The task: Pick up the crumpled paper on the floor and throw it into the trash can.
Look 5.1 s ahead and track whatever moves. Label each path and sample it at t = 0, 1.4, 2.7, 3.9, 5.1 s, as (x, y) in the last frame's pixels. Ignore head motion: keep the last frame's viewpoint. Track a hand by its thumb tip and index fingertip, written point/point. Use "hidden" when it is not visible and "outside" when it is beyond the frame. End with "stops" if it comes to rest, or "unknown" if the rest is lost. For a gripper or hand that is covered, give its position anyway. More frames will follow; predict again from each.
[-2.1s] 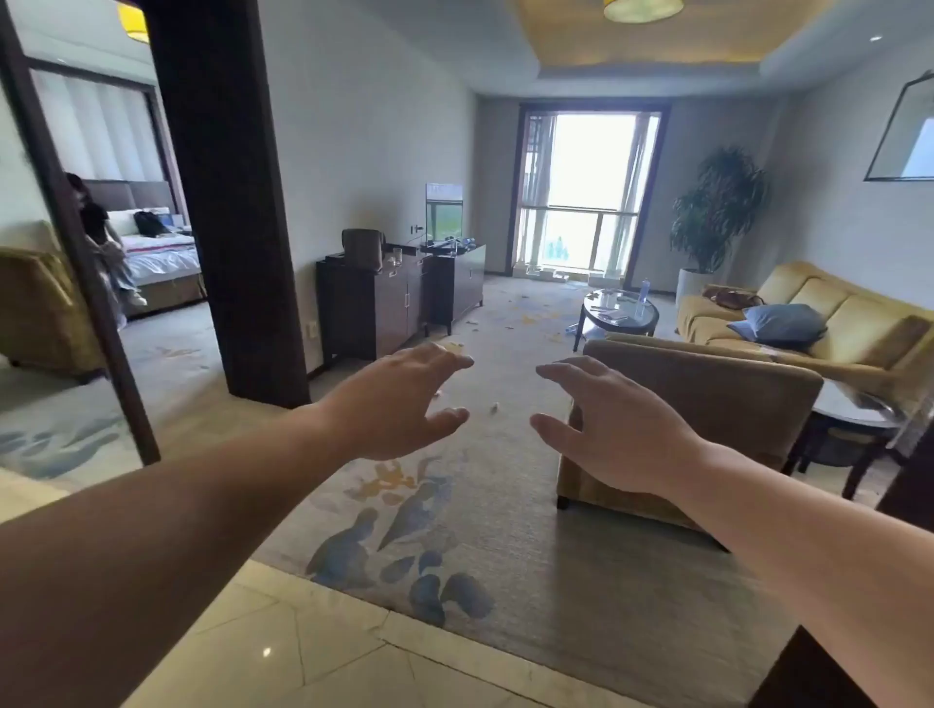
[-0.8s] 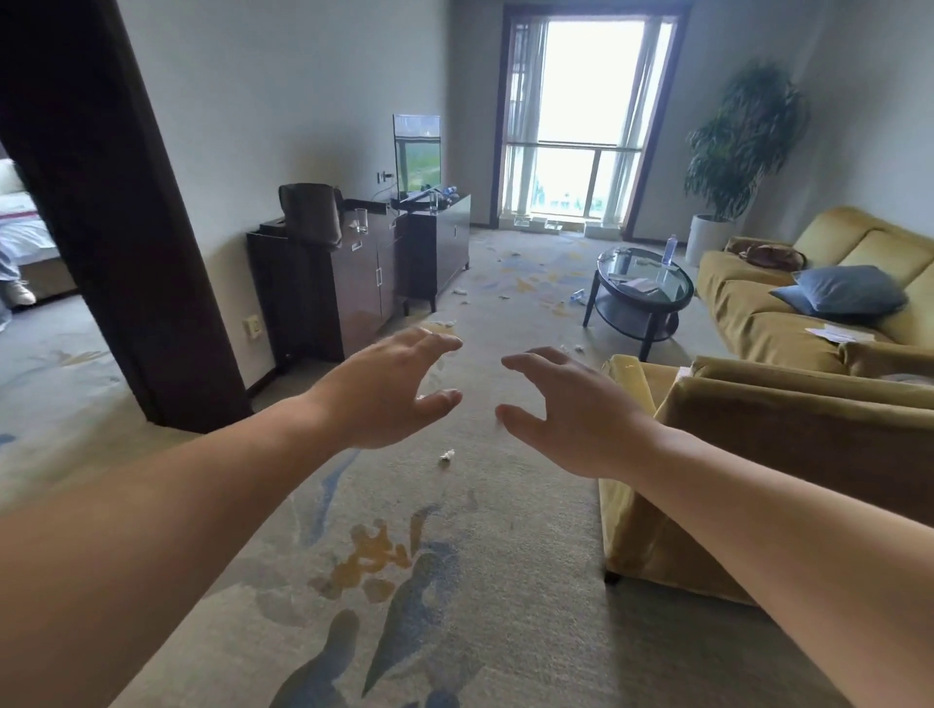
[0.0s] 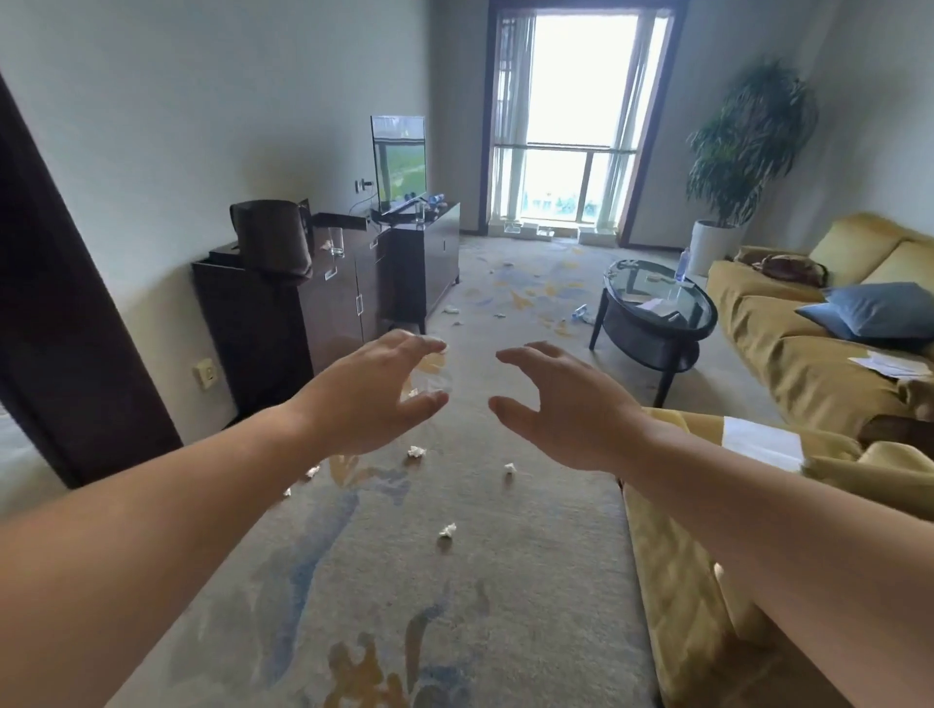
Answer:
crumpled white paper: (312, 472) (312, 472) (312, 472) (325, 472) (396, 459)
crumpled white paper: (447, 533) (447, 533) (447, 533) (447, 533) (439, 503)
left hand: (450, 391)/(449, 336) (314, 255)/(318, 237) (298, 452)/(301, 443) (323, 473)/(322, 470) (396, 459)/(394, 459)
right hand: (486, 395)/(492, 342) (329, 264)/(336, 250) (312, 429)/(321, 427) (341, 461)/(349, 457) (439, 506)/(439, 503)

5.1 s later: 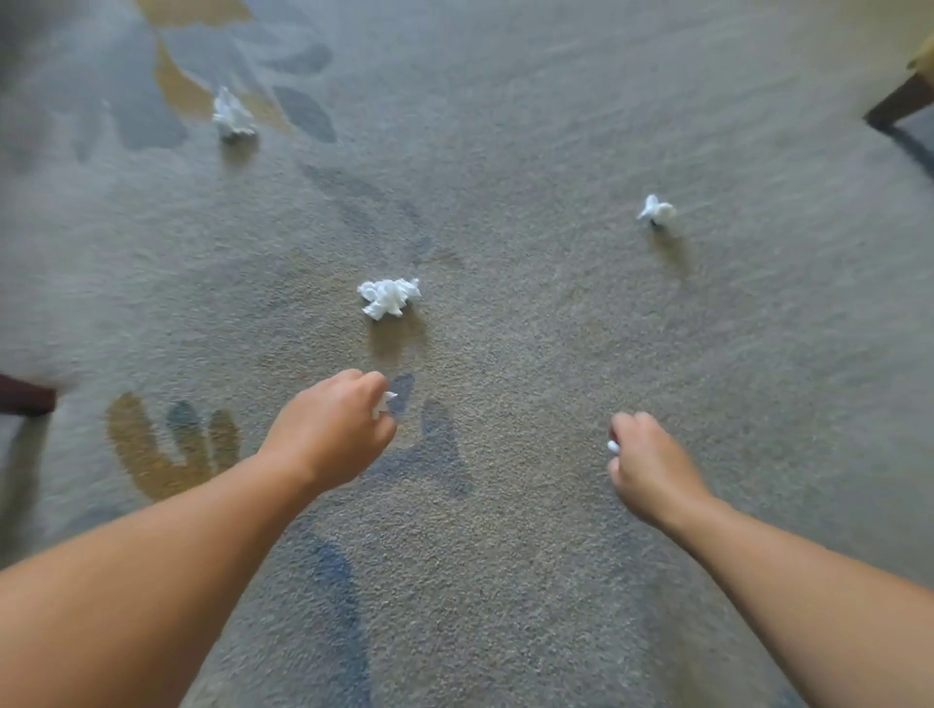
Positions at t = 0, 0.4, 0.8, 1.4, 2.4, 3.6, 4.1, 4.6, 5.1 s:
crumpled white paper: (613, 445) (616, 256) (650, 140) (643, 229) hidden hidden hidden hidden hidden
crumpled white paper: (388, 296) (388, 296) (388, 296) (365, 279) hidden hidden hidden hidden hidden
left hand: (389, 402)/(377, 401) (308, 233)/(275, 277) (355, 179)/(354, 179) (399, 296)/(409, 296) outside (215, 119)/(239, 114) outside outside outside
right hand: (614, 453)/(616, 448) (621, 268)/(623, 257) (656, 148)/(655, 142) (647, 236)/(637, 236) outside outside outside outside outside

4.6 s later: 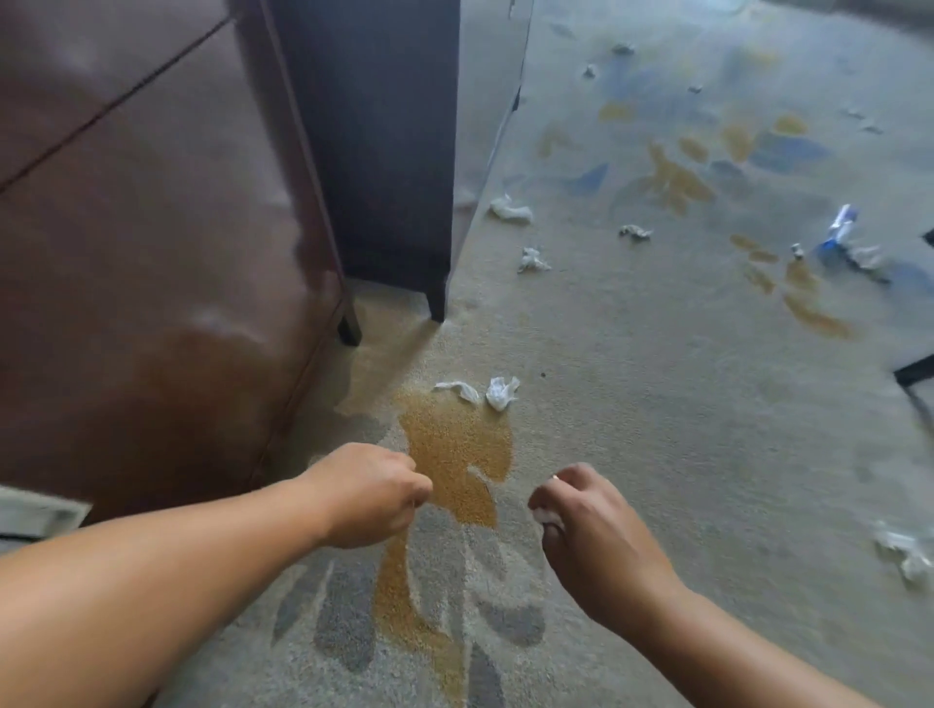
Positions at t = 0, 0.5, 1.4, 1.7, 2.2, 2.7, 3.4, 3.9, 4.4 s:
thin twisted white paper: (461, 390) (461, 390) (472, 395) (467, 383) (514, 291) (628, 159) (589, 98) (557, 152) (528, 224)
crumpled white paper: (502, 391) (502, 391) (496, 391) (497, 401) (601, 318) (749, 181) hidden hidden hidden
left hand: (415, 498)/(416, 504) (495, 347)/(497, 350) (463, 394)/(462, 396) (461, 379)/(461, 382) (507, 289)/(511, 282) (625, 149)/(631, 149) (591, 87)/(590, 90) (555, 145)/(554, 146) (526, 221)/(529, 220)
right hand: (547, 510)/(529, 510) (589, 357)/(571, 345) (509, 395)/(499, 395) (506, 392)/(499, 393) (606, 316)/(615, 308) (756, 169)/(758, 165) (681, 79)/(689, 82) (622, 128)/(625, 129) (560, 185)/(562, 188)

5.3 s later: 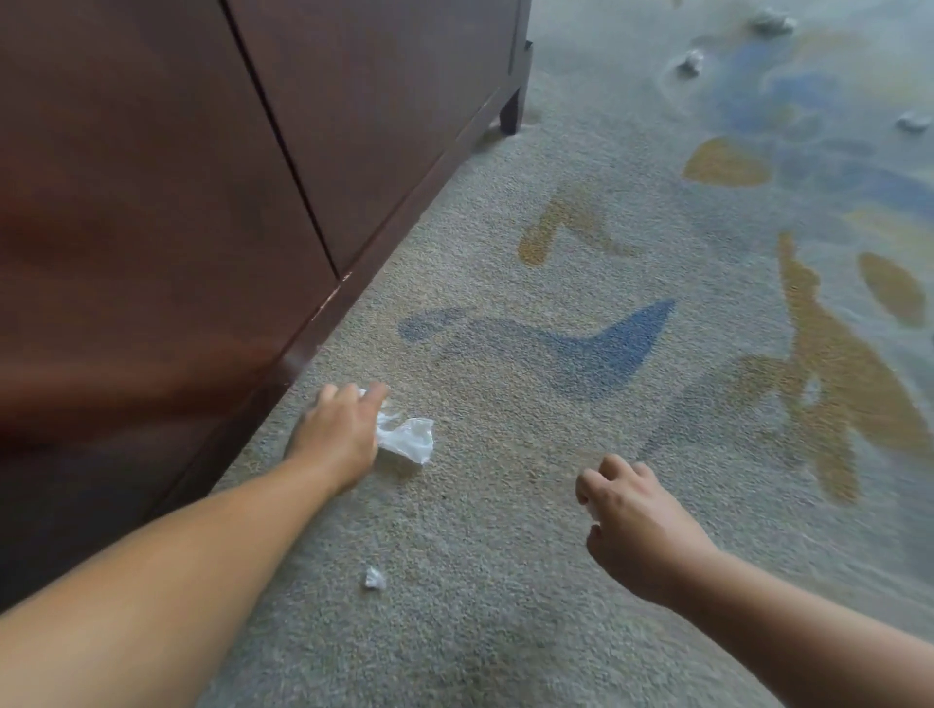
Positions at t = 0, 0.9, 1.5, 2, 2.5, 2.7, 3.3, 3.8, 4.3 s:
long crumpled white paper: (403, 435) (397, 625) (460, 566) (540, 574) hidden hidden hidden hidden outside
narrow crumpled white paper: (709, 558) (709, 558) (689, 577) (841, 596) hidden hidden hidden hidden hidden
left hand: (368, 426)/(386, 386) (375, 591)/(386, 584) (432, 548)/(438, 544) (542, 539)/(522, 531) unknown
right hand: (597, 519)/(584, 501) (609, 552)/(598, 519) (703, 576)/(698, 570) (851, 574)/(872, 604) unknown

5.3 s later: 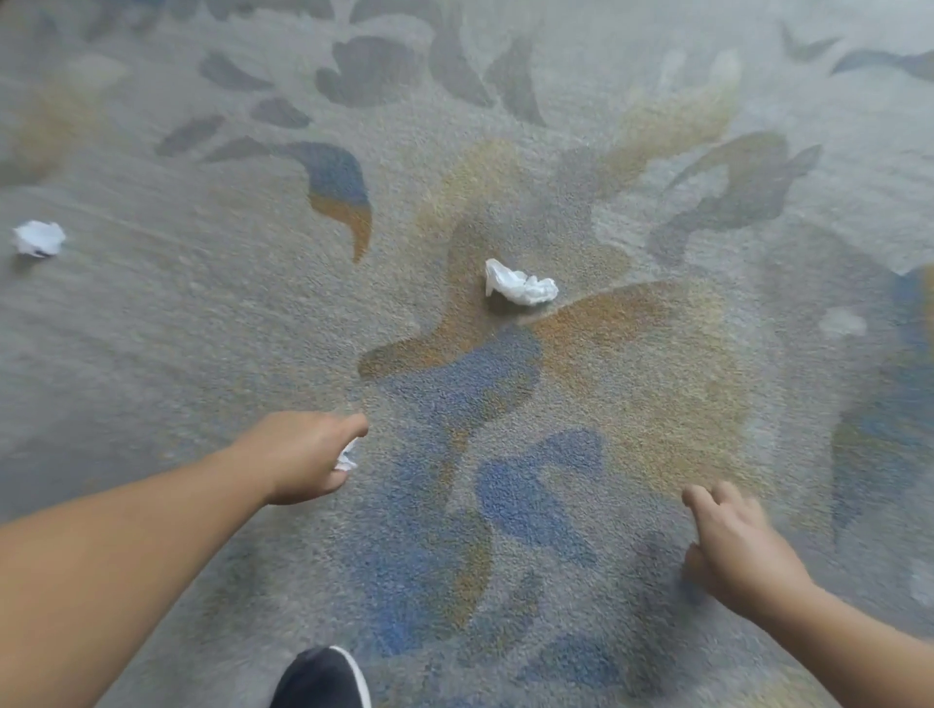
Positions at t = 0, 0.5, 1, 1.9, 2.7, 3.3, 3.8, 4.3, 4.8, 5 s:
small crumpled white paper: (347, 457) (347, 464) (339, 461) outside outside outside outside hidden hidden hidden
oblong crumpled white paper: (520, 286) (520, 286) (520, 286) hidden hidden outside outside hidden hidden hidden
left hand: (353, 461)/(363, 428) (349, 455)/(357, 428) (342, 447)/(339, 438) outside outside outside outside outside outside outside
right hand: (696, 539)/(684, 506) (679, 526)/(674, 528) (569, 352)/(540, 325) (209, 230)/(182, 257) outside outside outside outside outside (44, 248)/(4, 258)

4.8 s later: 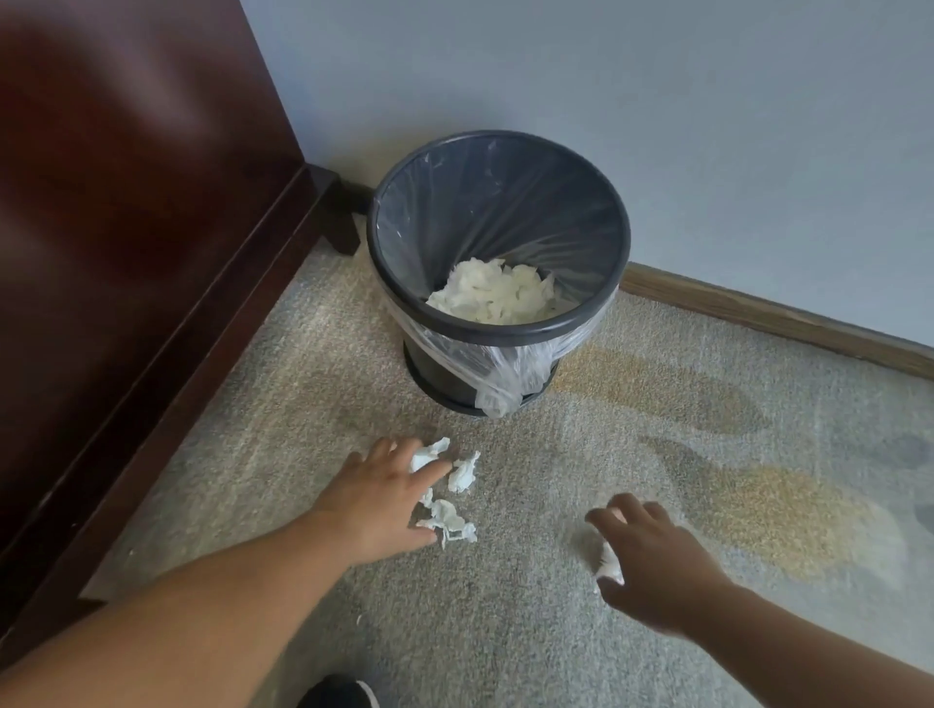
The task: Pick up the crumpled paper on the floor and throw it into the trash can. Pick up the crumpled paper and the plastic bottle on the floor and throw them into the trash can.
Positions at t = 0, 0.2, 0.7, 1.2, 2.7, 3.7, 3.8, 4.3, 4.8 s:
crumpled white paper ball: (609, 563) (610, 581) (574, 512) (549, 238) hidden hidden hidden hidden hidden
bunch of crumpled white paper scraps: (445, 492) (453, 494) (461, 521) (492, 339) hidden hidden hidden hidden hidden
left hand: (437, 531)/(450, 457) (456, 540)/(475, 454) (448, 507)/(461, 500) (504, 362)/(529, 310) unknown
right hand: (587, 572)/(579, 504) (606, 590)/(587, 532) (565, 501)/(556, 496) (556, 239)/(539, 221) unknown

